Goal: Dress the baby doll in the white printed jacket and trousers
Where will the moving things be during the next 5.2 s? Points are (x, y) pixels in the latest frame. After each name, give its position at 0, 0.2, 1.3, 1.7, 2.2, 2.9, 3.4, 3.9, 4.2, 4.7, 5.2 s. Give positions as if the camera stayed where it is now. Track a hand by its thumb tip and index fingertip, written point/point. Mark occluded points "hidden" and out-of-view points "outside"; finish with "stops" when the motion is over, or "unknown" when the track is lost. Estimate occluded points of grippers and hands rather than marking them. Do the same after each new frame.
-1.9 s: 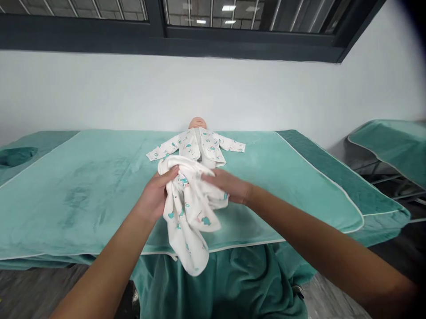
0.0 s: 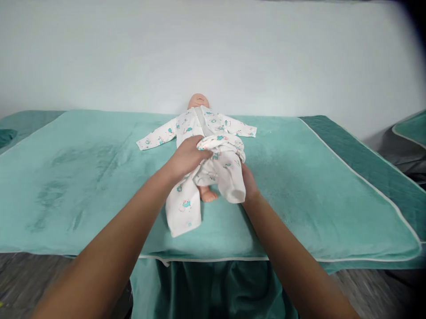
white printed baby trousers: (210, 170) (209, 166) (202, 166) (199, 165) (203, 172) (206, 167) (205, 197) (205, 205) (204, 206) (203, 205) (202, 200)
left hand: (212, 153)/(212, 150) (210, 139)/(209, 138) (210, 129)/(206, 135) (204, 126)/(198, 137) (210, 156)/(206, 157) (203, 152)/(203, 150) (195, 195)/(188, 185) (183, 206)/(180, 203) (185, 208)/(181, 202) (174, 201)/(176, 186) (173, 181)/(177, 183)
right hand: (229, 153)/(221, 151) (229, 154)/(225, 150) (207, 142)/(209, 143) (209, 144)/(205, 145) (207, 138)/(202, 137) (202, 145)/(201, 143) (197, 175)/(199, 173) (199, 184)/(203, 184) (198, 185)/(200, 186) (196, 187)/(202, 185) (194, 186)/(200, 184)

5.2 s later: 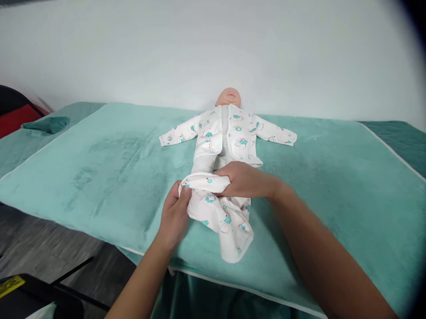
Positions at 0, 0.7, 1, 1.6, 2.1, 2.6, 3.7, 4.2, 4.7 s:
white printed baby trousers: (219, 211) (213, 182) (212, 184) (218, 185) (218, 185) (219, 185) (222, 174) stops
white printed baby jacket: (227, 135) (227, 135) (227, 135) (223, 131) (223, 135) (219, 121) stops
left hand: (190, 185)/(194, 187) (196, 139)/(192, 156) (192, 144)/(191, 152) (203, 153)/(202, 148) (192, 150)/(188, 147) (200, 164)/(196, 163) (205, 156)/(211, 142) (208, 143)/(207, 137) (208, 140)/(202, 138)
right hand: (212, 195)/(220, 193) (216, 170)/(223, 173) (211, 169)/(216, 170) (229, 150)/(234, 149) (279, 143)/(282, 142) (246, 163)/(251, 164) (245, 156)/(243, 148) (239, 146)/(238, 137) (248, 140)/(243, 142)

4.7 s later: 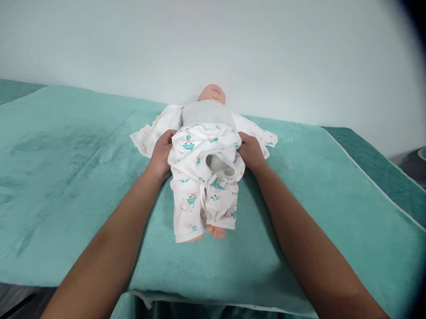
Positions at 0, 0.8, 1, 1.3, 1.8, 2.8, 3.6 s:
left hand: (190, 142)/(183, 140) (187, 139)/(181, 138) (186, 139)/(180, 140) (185, 137)/(184, 137) (189, 142)/(183, 139) (200, 122)/(191, 122) (180, 124)/(183, 127)
right hand: (234, 142)/(228, 145) (231, 145)/(225, 143) (230, 144)/(227, 143) (231, 140)/(232, 140) (229, 138)/(232, 135) (218, 114)/(222, 117) (225, 117)/(228, 124)

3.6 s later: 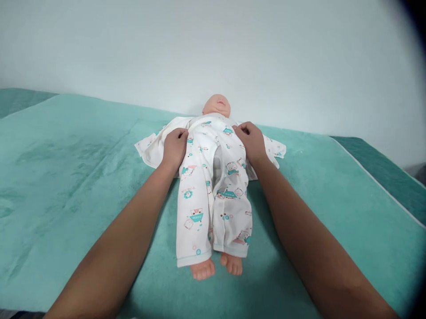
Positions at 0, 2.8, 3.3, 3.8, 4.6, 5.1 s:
right hand: (234, 128)/(237, 134) (230, 147)/(227, 143) unknown

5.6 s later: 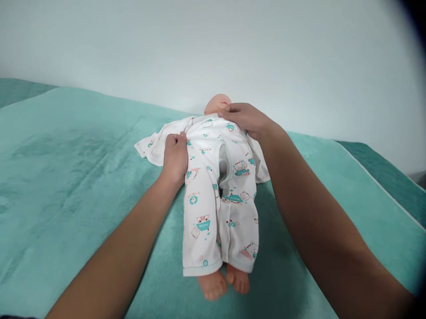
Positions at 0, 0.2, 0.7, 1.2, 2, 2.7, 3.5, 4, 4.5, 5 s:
white printed baby trousers: (220, 193) (219, 192) (217, 199) (220, 197) (215, 200) (225, 204) (224, 215) (217, 202) (216, 197) (217, 196)
left hand: (184, 133)/(184, 144) (181, 134)/(182, 144) (180, 183)/(179, 182) (184, 273)/(193, 269) (158, 303)/(164, 300) (249, 288)/(254, 290) (201, 238)/(212, 226) (199, 124)/(204, 123) (201, 125)/(197, 127) (194, 136)/(198, 131)
right hand: (217, 114)/(229, 119) (210, 114)/(222, 116) (225, 235)/(220, 224) (220, 271)/(211, 272) (258, 282)/(259, 265) (268, 300)/(267, 304) (277, 254)/(276, 263) (239, 127)/(232, 122) (231, 120)/(235, 126) (251, 138)/(248, 135)

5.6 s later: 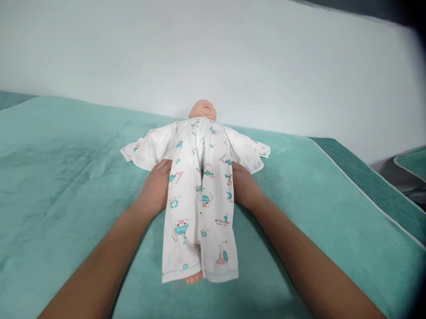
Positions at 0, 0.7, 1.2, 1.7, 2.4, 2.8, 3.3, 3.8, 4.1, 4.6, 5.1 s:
white printed baby trousers: (201, 192) (204, 234) stops
white printed baby jacket: (199, 144) (201, 155) (207, 154) (204, 160) (206, 159) (204, 159) stops
left hand: (184, 179)/(185, 180) (144, 164)/(144, 158) (154, 153)/(150, 159) (194, 130)/(198, 134) (207, 118)/(208, 120) (206, 121)/(208, 122) (215, 128)/(209, 124) (208, 129)/(207, 120) (205, 128)/(206, 121) (204, 143)/(202, 146) (207, 143)/(206, 144)
right hand: (219, 179)/(212, 179) (258, 165)/(265, 167) (239, 161)/(240, 172) (203, 125)/(216, 129) (217, 123)/(214, 125) (212, 125)/(209, 123) (206, 132)/(209, 127) (203, 133)/(210, 124) (204, 131)/(210, 124) (209, 141)/(215, 146) (216, 140)/(216, 140)

